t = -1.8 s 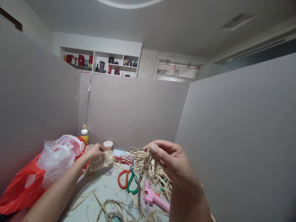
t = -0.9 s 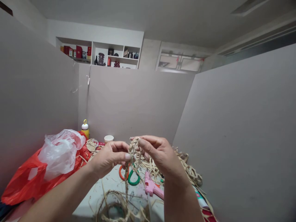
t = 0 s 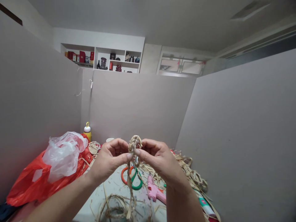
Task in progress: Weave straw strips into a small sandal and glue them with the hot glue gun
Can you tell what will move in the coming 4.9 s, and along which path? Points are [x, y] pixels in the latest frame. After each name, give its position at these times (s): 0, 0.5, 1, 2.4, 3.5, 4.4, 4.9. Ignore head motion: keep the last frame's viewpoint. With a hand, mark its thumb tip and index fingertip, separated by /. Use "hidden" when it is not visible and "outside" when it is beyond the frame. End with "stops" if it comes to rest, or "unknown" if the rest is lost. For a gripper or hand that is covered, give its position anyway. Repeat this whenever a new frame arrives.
braided straw rope with coiled end: [135, 149] [133, 153] [128, 153] [129, 161] [121, 151] [122, 149] [121, 145]
pink hot glue gun: [153, 190] [153, 190] [153, 190] [153, 190] [153, 190] [152, 187] [169, 187]
left hand: [135, 155]/[131, 152] [133, 155]/[133, 151] [129, 150]/[125, 147] [129, 156]/[124, 156] [125, 148]/[123, 145] [125, 146]/[124, 145] [123, 142]/[122, 141]
right hand: [132, 153]/[132, 152] [130, 160]/[133, 163] [129, 162]/[133, 160] [132, 162]/[126, 159] [125, 153]/[120, 152] [165, 195]/[155, 185] [172, 190]/[167, 185]

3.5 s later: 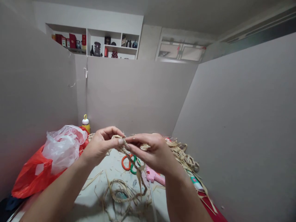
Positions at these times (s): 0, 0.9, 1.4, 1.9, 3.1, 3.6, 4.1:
braided straw rope with coiled end: [122, 144] [123, 141] [122, 137] [120, 135] [120, 130] stops
pink hot glue gun: [152, 175] [150, 173] [166, 172] [167, 162] [133, 152] stops
left hand: [126, 141]/[124, 137] [126, 138]/[125, 137] [123, 135]/[122, 133] [120, 129]/[119, 131] [116, 126]/[117, 126] stops
right hand: [127, 146]/[122, 145] [162, 178]/[153, 170] [169, 174]/[165, 170] [149, 162]/[144, 141] [124, 149]/[132, 156] stops

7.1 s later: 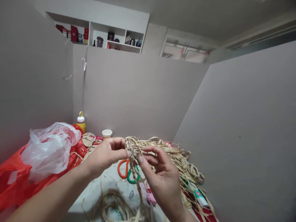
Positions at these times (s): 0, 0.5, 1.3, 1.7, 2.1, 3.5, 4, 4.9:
braided straw rope with coiled end: [133, 150] [136, 154] [136, 159] [138, 160] [137, 158] [139, 168] [138, 170] [134, 163]
left hand: [135, 156]/[133, 155] [139, 161]/[137, 162] [140, 166]/[134, 167] [141, 167]/[134, 169] [140, 165]/[138, 168] [146, 181]/[140, 179] [143, 160]/[136, 160] [138, 154]/[135, 154]
right hand: [138, 156]/[141, 152] [146, 155]/[143, 153] [141, 161]/[141, 166] [142, 162]/[142, 170] [146, 157]/[142, 157] [144, 162]/[144, 168] [143, 165]/[144, 170] [138, 171]/[136, 176]

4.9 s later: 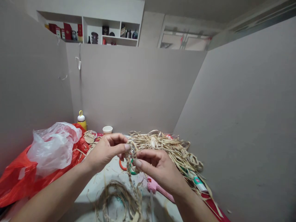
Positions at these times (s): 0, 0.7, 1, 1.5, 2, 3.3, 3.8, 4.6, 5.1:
braided straw rope with coiled end: [131, 154] [139, 178] [142, 191] [140, 179] [137, 150] [139, 160] [139, 160] [137, 160] [137, 164]
left hand: [132, 146]/[130, 146] [141, 175]/[140, 164] [137, 167]/[135, 167] [137, 174]/[136, 174] [135, 151]/[129, 149] [145, 171]/[136, 168] [141, 169]/[134, 165] [142, 166]/[136, 167] [136, 163]/[131, 161]
right hand: [132, 161]/[131, 165] [136, 150]/[137, 154] [152, 138]/[157, 148] [154, 145]/[154, 146] [142, 153]/[141, 152] [142, 165]/[144, 175] [141, 164]/[144, 178] [141, 159]/[139, 168] [137, 167]/[139, 172]

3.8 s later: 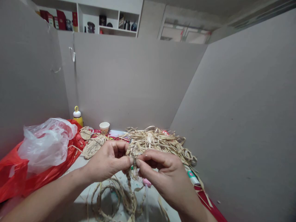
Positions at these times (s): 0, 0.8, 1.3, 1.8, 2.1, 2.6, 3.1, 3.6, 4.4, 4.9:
braided straw rope with coiled end: [134, 157] [132, 157] [132, 161] [133, 163] [133, 165] [129, 155] [134, 161] [134, 153] [122, 133] [133, 131]
left hand: [137, 166]/[129, 162] [137, 163]/[131, 164] [131, 160]/[126, 158] [136, 168]/[127, 164] [139, 171]/[128, 166] [132, 159]/[124, 157] [137, 169]/[131, 161] [131, 152]/[128, 149] [129, 144]/[122, 147] [119, 131]/[117, 122]
right hand: [136, 161]/[139, 175] [137, 156]/[134, 165] [132, 164]/[134, 169] [136, 162]/[142, 181] [136, 163]/[142, 182] [155, 143]/[154, 155] [139, 155]/[140, 157] [143, 148]/[144, 151] [126, 166]/[131, 148] [136, 150]/[140, 149]

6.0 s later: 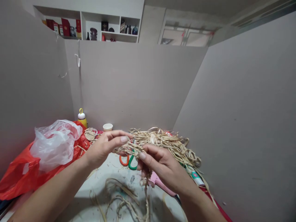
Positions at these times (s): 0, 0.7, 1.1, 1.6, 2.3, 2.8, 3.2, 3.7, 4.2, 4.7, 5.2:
braided straw rope with coiled end: [129, 148] [130, 164] [139, 139] [130, 139] [129, 142] [133, 137] [133, 136] [132, 145] [133, 145] [130, 154] [135, 143]
left hand: [129, 137]/[133, 138] [138, 153]/[121, 163] [128, 131]/[133, 137] [130, 135]/[133, 138] [132, 138]/[131, 145] [134, 143]/[134, 142] [132, 139]/[132, 139] [132, 142]/[131, 141] [130, 140]/[130, 140] [132, 144]/[130, 146] [132, 138]/[129, 139]
right hand: [138, 153]/[140, 166] [141, 157]/[146, 172] [148, 139]/[147, 152] [135, 145]/[135, 138] [135, 150]/[130, 147] [138, 145]/[136, 140] [137, 144]/[135, 142] [134, 150]/[133, 144] [136, 150]/[132, 138] [136, 157]/[130, 154] [140, 146]/[140, 140]

